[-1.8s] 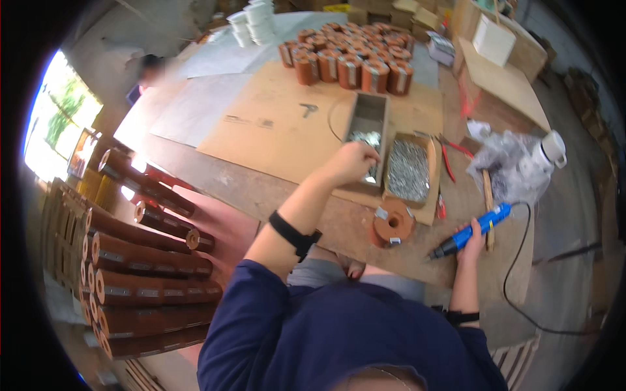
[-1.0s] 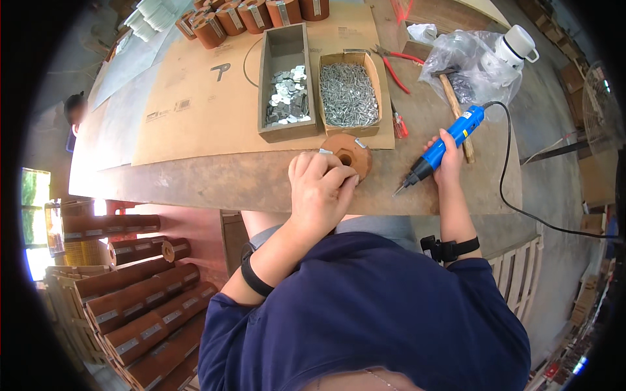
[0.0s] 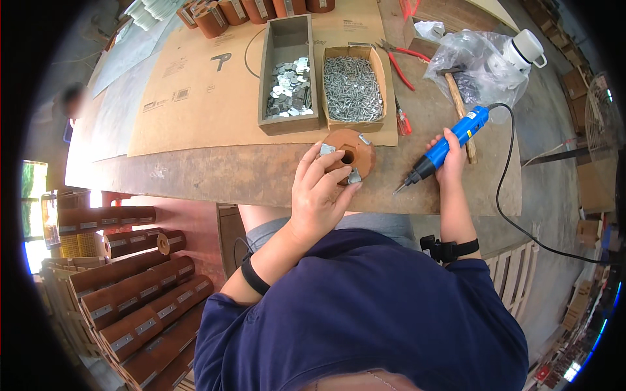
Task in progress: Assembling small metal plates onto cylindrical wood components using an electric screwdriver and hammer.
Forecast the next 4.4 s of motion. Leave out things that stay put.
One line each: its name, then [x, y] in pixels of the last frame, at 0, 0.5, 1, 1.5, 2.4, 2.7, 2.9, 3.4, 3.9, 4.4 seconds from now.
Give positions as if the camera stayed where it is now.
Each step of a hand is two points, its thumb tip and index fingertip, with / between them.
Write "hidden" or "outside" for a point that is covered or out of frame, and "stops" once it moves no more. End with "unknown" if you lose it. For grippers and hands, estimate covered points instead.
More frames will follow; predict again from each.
blue electric screwdriver: [446, 147] [447, 146] [446, 145] [446, 143] [527, 158] [532, 165] [530, 166] [531, 164] [465, 70] [438, 67]
small silver screw: hidden hidden hidden [350, 100] [364, 190] [367, 190] [369, 190] [368, 186] [356, 169] hidden
left hand: [353, 184]/[347, 170] [368, 149]/[362, 125] [353, 112]/[349, 107] [358, 103]/[350, 101] [358, 201]/[355, 193] [360, 201]/[357, 194] [358, 199]/[353, 193] [360, 194]/[359, 185] [342, 179]/[356, 164] [356, 183]/[354, 158]
right hand: [447, 129]/[445, 132] [448, 129]/[446, 132] [446, 129]/[444, 132] [444, 127]/[444, 131] [526, 164]/[521, 79] [533, 174]/[530, 85] [527, 173]/[533, 87] [500, 172]/[520, 69] [381, 106]/[414, 39] [356, 114]/[378, 54]

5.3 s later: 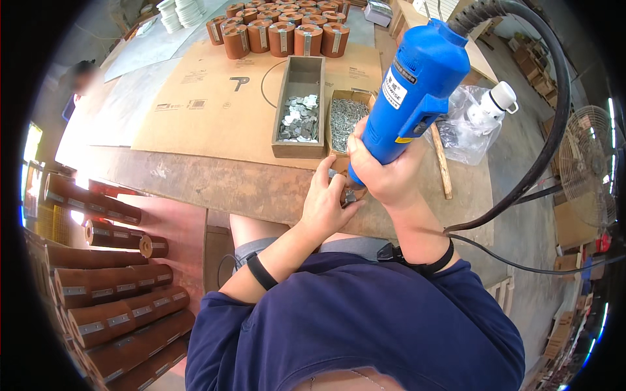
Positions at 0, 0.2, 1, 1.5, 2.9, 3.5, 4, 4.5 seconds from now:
blue electric screwdriver: [403, 103] [403, 104] [425, 180] stops
brown wooden cylinder: [347, 186] [347, 186] [325, 188] [346, 182] [354, 182] [348, 180] stops
small metal plate: [350, 197] [350, 197] [340, 196] [355, 171] [358, 166] [356, 170] stops
left hand: [360, 204]/[347, 186] [360, 204]/[346, 186] [336, 216]/[322, 190] [338, 207]/[338, 187] [349, 189]/[353, 185] [347, 201]/[345, 180] [345, 209]/[342, 190] [341, 205]/[343, 190]
right hand: [356, 138]/[367, 113] [357, 137]/[373, 105] [424, 168]/[423, 170] [424, 170]/[421, 174] [425, 167]/[425, 169] stops

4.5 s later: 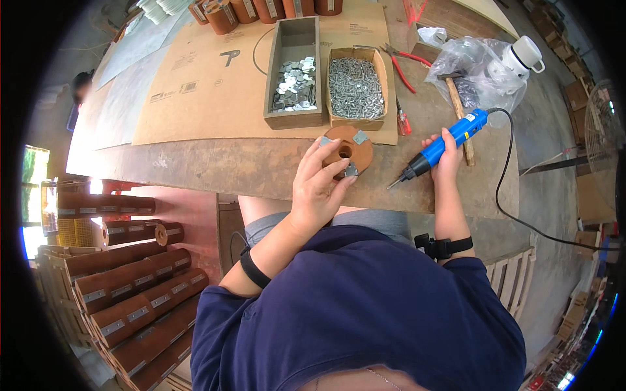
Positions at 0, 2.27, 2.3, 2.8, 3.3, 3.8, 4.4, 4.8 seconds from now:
blue electric screwdriver: [442, 147] [475, 120] [480, 116] [519, 116] [517, 113] [478, 71] [453, 74] [431, 53]
small silver screw: hidden [341, 115] [343, 120] [364, 160] [359, 166] [355, 163] hidden hidden
left hand: [348, 178]/[347, 162] [353, 119]/[350, 115] [355, 125]/[353, 121] [357, 171]/[353, 165] [354, 172]/[350, 169] [346, 170]/[353, 161] [342, 173]/[351, 160] [360, 182]/[349, 143]
right hand: [445, 130]/[443, 132] [473, 105]/[471, 102] [479, 101]/[477, 95] [506, 110]/[508, 63] [477, 113]/[490, 57] [397, 100]/[431, 45] [368, 110]/[399, 56] [353, 99]/[379, 62]

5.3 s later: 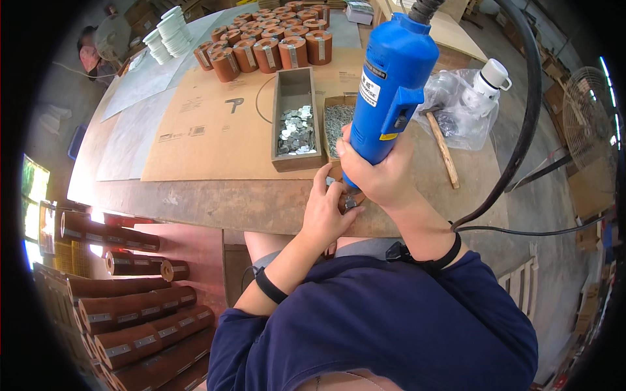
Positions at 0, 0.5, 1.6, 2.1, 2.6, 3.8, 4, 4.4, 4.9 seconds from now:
blue electric screwdriver: [388, 100] [393, 99] [422, 147] [417, 148] stops
brown wooden cylinder: [346, 191] [347, 190] [342, 187] [346, 188] [345, 185] [350, 188] [339, 191] [328, 195] [334, 200]
small red-handled screwdriver: [392, 155] [392, 155] [392, 155] [392, 155] [392, 155] [405, 153] [416, 155] [410, 151] [394, 179]
small metal plate: hidden hidden [352, 174] [356, 177] [356, 176] [360, 176] [356, 188] [341, 205] [341, 218]
small metal plate: [350, 203] [350, 203] [347, 202] [350, 204] [349, 203] [355, 205] [349, 203] [337, 199] [321, 194]
left hand: [360, 211]/[345, 192] [360, 210]/[345, 192] [349, 211]/[325, 174] [357, 211]/[347, 195] [353, 210]/[348, 194] [357, 212]/[350, 194] [329, 211]/[335, 193] [337, 220]/[329, 200] [342, 228]/[337, 205]
right hand: [343, 144]/[352, 123] [345, 143]/[358, 112] [414, 154]/[426, 142] [364, 179]/[364, 165] [367, 186]/[365, 173] [401, 159]/[405, 151] [409, 157]/[415, 149] [399, 149]/[403, 144] [417, 156]/[398, 171]

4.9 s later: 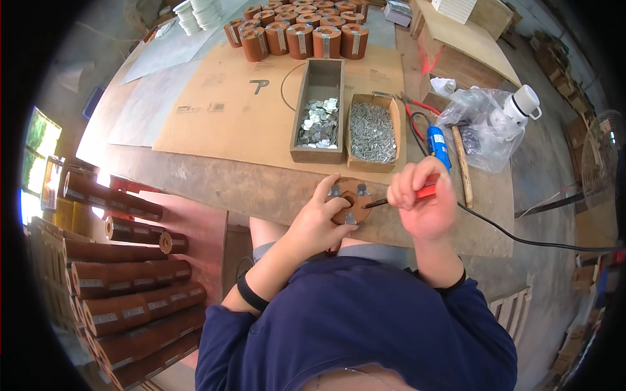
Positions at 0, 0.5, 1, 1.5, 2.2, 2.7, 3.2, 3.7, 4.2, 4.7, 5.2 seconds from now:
brown wooden cylinder: [348, 201] [352, 202] [352, 202] [351, 202] [351, 203] [352, 204] [349, 204] [338, 202] [330, 201] stops
small red-handled screwdriver: [416, 195] [396, 197] [387, 195] [374, 199] [435, 172] [426, 174] [419, 188] [412, 201] stops
small metal plate: [351, 219] [356, 220] [357, 220] [356, 219] [352, 218] [353, 219] [350, 220] [337, 216] hidden hidden hidden
left hand: [351, 230]/[349, 205] [358, 228]/[350, 206] [359, 229]/[353, 205] [355, 226]/[353, 207] [355, 230]/[342, 181] [355, 230]/[334, 181] [353, 231]/[335, 183] [338, 227]/[326, 185] [345, 217]/[327, 178] stops
right hand: [442, 174]/[420, 185] [413, 169]/[396, 188] [395, 178]/[388, 186] [377, 194]/[369, 191] [460, 155]/[436, 165] [416, 171]/[419, 171] [385, 173]/[388, 171] [349, 182]/[351, 184] [330, 172]/[341, 170] [333, 172]/[341, 175] [341, 173]/[346, 175]

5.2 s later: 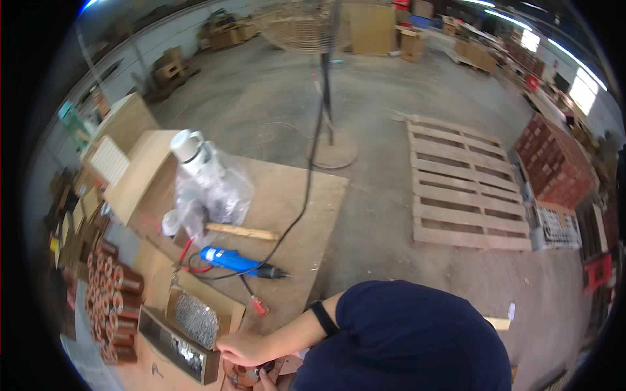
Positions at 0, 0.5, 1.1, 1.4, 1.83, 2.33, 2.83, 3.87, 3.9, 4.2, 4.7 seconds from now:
brown wooden cylinder: [248, 371] [254, 363] [253, 358] [253, 359] [252, 357] [254, 354] [253, 355] hidden hidden hidden hidden
left hand: [264, 367]/[227, 374] [276, 362]/[238, 371] [272, 360]/[250, 363] [270, 360]/[252, 362] [267, 360]/[252, 361] [271, 350]/[237, 352] [272, 343]/[234, 336] [271, 336]/[243, 322] [271, 336]/[243, 322] [268, 338]/[240, 323] [269, 338]/[240, 326]
right hand: [227, 356]/[230, 351] [239, 349]/[238, 344] [243, 347]/[242, 340] [243, 345]/[242, 340] [245, 344]/[243, 339] [246, 341]/[243, 337] [221, 349]/[211, 343] outside/[248, 388] stops

